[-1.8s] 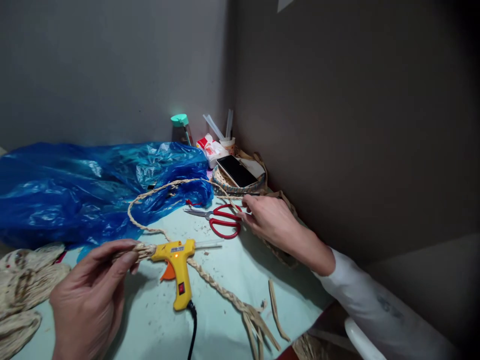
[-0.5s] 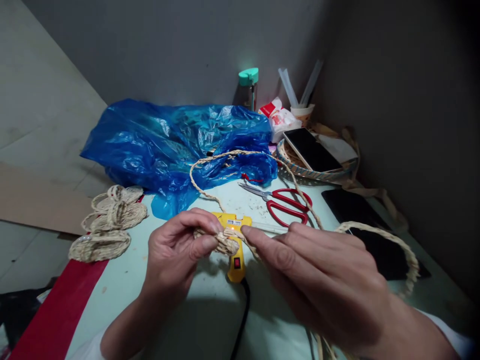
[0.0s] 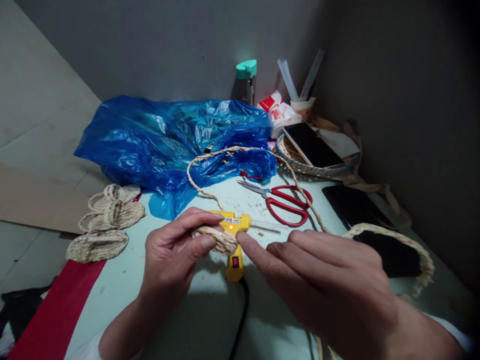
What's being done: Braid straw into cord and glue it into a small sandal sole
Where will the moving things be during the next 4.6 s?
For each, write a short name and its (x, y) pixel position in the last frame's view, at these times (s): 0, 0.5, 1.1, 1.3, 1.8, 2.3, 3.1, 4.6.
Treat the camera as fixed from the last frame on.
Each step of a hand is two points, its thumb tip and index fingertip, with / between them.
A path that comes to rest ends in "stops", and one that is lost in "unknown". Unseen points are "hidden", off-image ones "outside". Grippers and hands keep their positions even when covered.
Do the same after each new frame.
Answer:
small woven straw sandal sole: (217, 240) (221, 241) (220, 243) (221, 243) (222, 246) (227, 246) stops
short braided straw cord: (397, 238) (392, 233) (391, 236) (389, 235) (383, 235) (383, 235) (388, 229) (398, 226)
left hand: (214, 233)/(218, 224) (216, 235)/(225, 229) (220, 235)/(220, 222) (219, 237)/(219, 226) (219, 236)/(230, 227) (219, 237)/(232, 236) (225, 240)/(236, 238) (223, 245)/(232, 235)
right hand: (266, 262)/(240, 244) (265, 258)/(238, 241) (270, 256)/(245, 238) (268, 259)/(243, 237) (266, 263)/(236, 245) (263, 261)/(236, 245) (245, 251)/(243, 247) (264, 248)/(250, 240)

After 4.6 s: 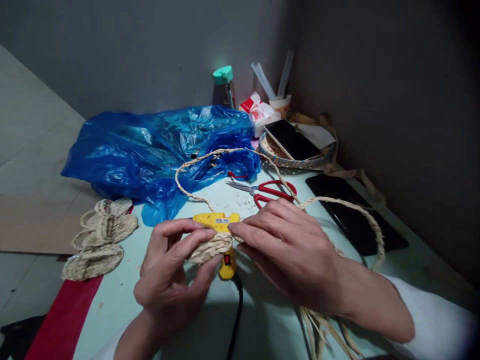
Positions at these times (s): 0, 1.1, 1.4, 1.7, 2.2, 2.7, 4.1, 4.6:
small woven straw sandal sole: (210, 247) (215, 243) (209, 247) (215, 247) (216, 237) (221, 246) (220, 234) (225, 235)
short braided straw cord: (353, 206) (355, 214) (354, 219) (353, 216) (370, 202) (336, 205) (290, 222) (272, 227)
left hand: (211, 244)/(215, 233) (203, 244)/(215, 233) (199, 254)/(216, 246) (202, 256)/(233, 248) (215, 237)/(207, 211) (223, 254)/(213, 227) (217, 230)/(215, 214) (219, 228)/(224, 227)
right hand: (245, 241)/(232, 236) (245, 244)/(228, 226) (230, 260)/(216, 238) (233, 247)/(223, 239) (237, 249)/(229, 240) (236, 259)/(219, 232) (300, 162)/(302, 152) (280, 216)/(267, 209)

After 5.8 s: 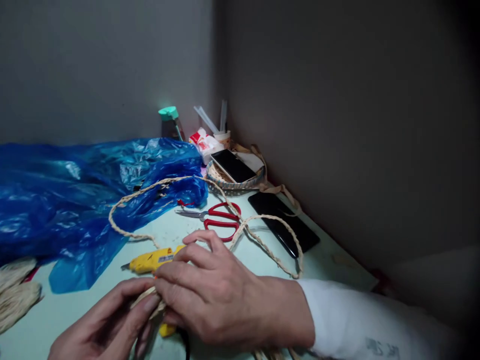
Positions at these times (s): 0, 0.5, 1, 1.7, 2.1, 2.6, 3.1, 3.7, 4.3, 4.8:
small woven straw sandal sole: (152, 301) (158, 291) (147, 284) (132, 281) (136, 291) (112, 289) (109, 280) (112, 285) (114, 295) (123, 293)
short braided straw cord: (270, 218) (270, 230) (203, 248) (201, 243) (207, 245) (209, 236) (192, 249) (141, 256) (141, 260) (154, 267)
right hand: (161, 303)/(167, 289) (146, 350)/(148, 256) (200, 229)/(211, 233) (210, 226)/(209, 236) (211, 226)/(227, 245) (215, 223)/(193, 208) (197, 256)/(208, 261) (123, 272)/(135, 290) (109, 293)/(141, 283) (128, 291)/(147, 280)

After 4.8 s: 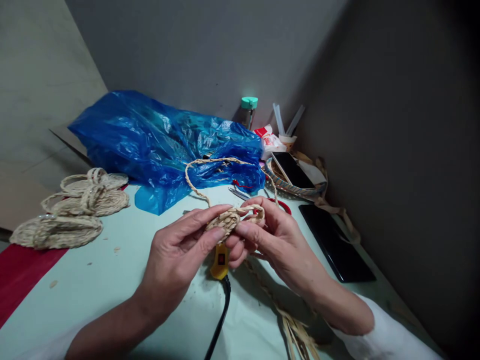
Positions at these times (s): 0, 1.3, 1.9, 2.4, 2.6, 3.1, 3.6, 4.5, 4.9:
small woven straw sandal sole: (225, 223) (241, 241) (234, 239) (237, 240) (238, 242) (246, 247) (248, 266) (247, 268) (243, 265)
short braided straw cord: (257, 214) (255, 281) (251, 281) (249, 285) (249, 290) (277, 292) (283, 308) (282, 305) (279, 301)
left hand: (222, 227)/(231, 210) (244, 249)/(241, 233) (243, 246)/(245, 225) (243, 250)/(243, 218) (245, 251)/(247, 221) (234, 231)/(243, 228) (253, 258)/(250, 249) (252, 260)/(251, 256) (252, 260)/(250, 261)
right hand: (236, 221)/(245, 222) (259, 216)/(256, 231) (249, 242)/(245, 220) (249, 248)/(241, 228) (247, 247)/(245, 246) (261, 242)/(253, 235) (260, 260)/(246, 251) (254, 250)/(248, 239) (250, 251)/(251, 221)

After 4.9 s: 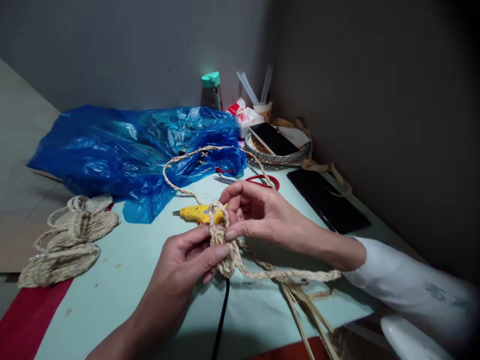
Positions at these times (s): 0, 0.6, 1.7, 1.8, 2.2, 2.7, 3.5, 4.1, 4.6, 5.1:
small woven straw sandal sole: (223, 252) (212, 242) (212, 241) (215, 243) (216, 249) (217, 244) (223, 252) (170, 216) (95, 215) (139, 220)
short braided straw cord: (263, 275) (267, 268) (259, 251) (261, 252) (262, 252) (242, 249) (264, 272) (213, 232) (129, 209) (113, 177)
yellow hot glue gun: (207, 215) (207, 215) (207, 215) (207, 215) (207, 215) (207, 215) (207, 215) (207, 215) (200, 237) (191, 251)
left hand: (234, 244)/(235, 244) (230, 235)/(228, 227) (223, 237)/(224, 239) (225, 238)/(226, 240) (231, 245)/(229, 239) (230, 243)/(225, 253) (234, 246)/(238, 249) (176, 203)/(178, 213) (78, 185)/(109, 191) (133, 206)/(146, 220)
right hand: (223, 238)/(224, 208) (223, 235)/(217, 222) (226, 242)/(233, 249) (224, 243)/(235, 256) (226, 249)/(233, 252) (223, 237)/(227, 232) (217, 243)/(227, 223) (221, 239)/(206, 221) (198, 232)/(173, 233) (155, 232)/(169, 245)

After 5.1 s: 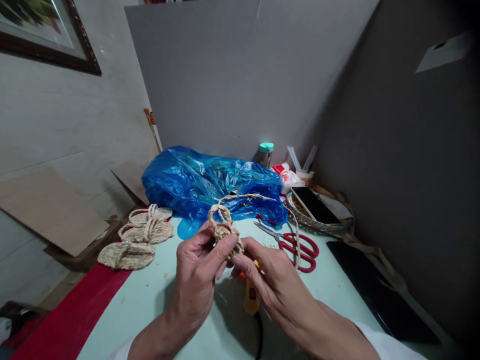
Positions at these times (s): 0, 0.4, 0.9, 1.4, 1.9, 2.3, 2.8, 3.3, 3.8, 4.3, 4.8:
small woven straw sandal sole: (227, 243) (238, 238) (242, 245) (241, 250) (242, 249) (246, 253) (259, 279) (261, 281) (255, 277) (260, 282) (257, 279)
short braided straw cord: (220, 209) (231, 204) (278, 290) (235, 209) (283, 298) (302, 276) (296, 315) (290, 321) (284, 322) (288, 328) (285, 327)
left hand: (235, 234)/(234, 245) (230, 226)/(244, 237) (240, 233)/(246, 232) (239, 240)/(244, 230) (238, 236)/(253, 241) (245, 240)/(258, 239) (259, 269)/(276, 277) (265, 276)/(274, 280) (261, 266)/(270, 270) (263, 268)/(275, 278) (261, 268)/(267, 269)
right hand: (234, 256)/(236, 271) (243, 245)/(244, 271) (243, 247)/(242, 277) (243, 249)/(244, 289) (245, 253)/(247, 280) (266, 227)/(261, 226) (261, 236)/(263, 244) (258, 240)/(263, 249) (266, 217)/(258, 222) (260, 233)/(259, 240) (266, 220)/(256, 222)

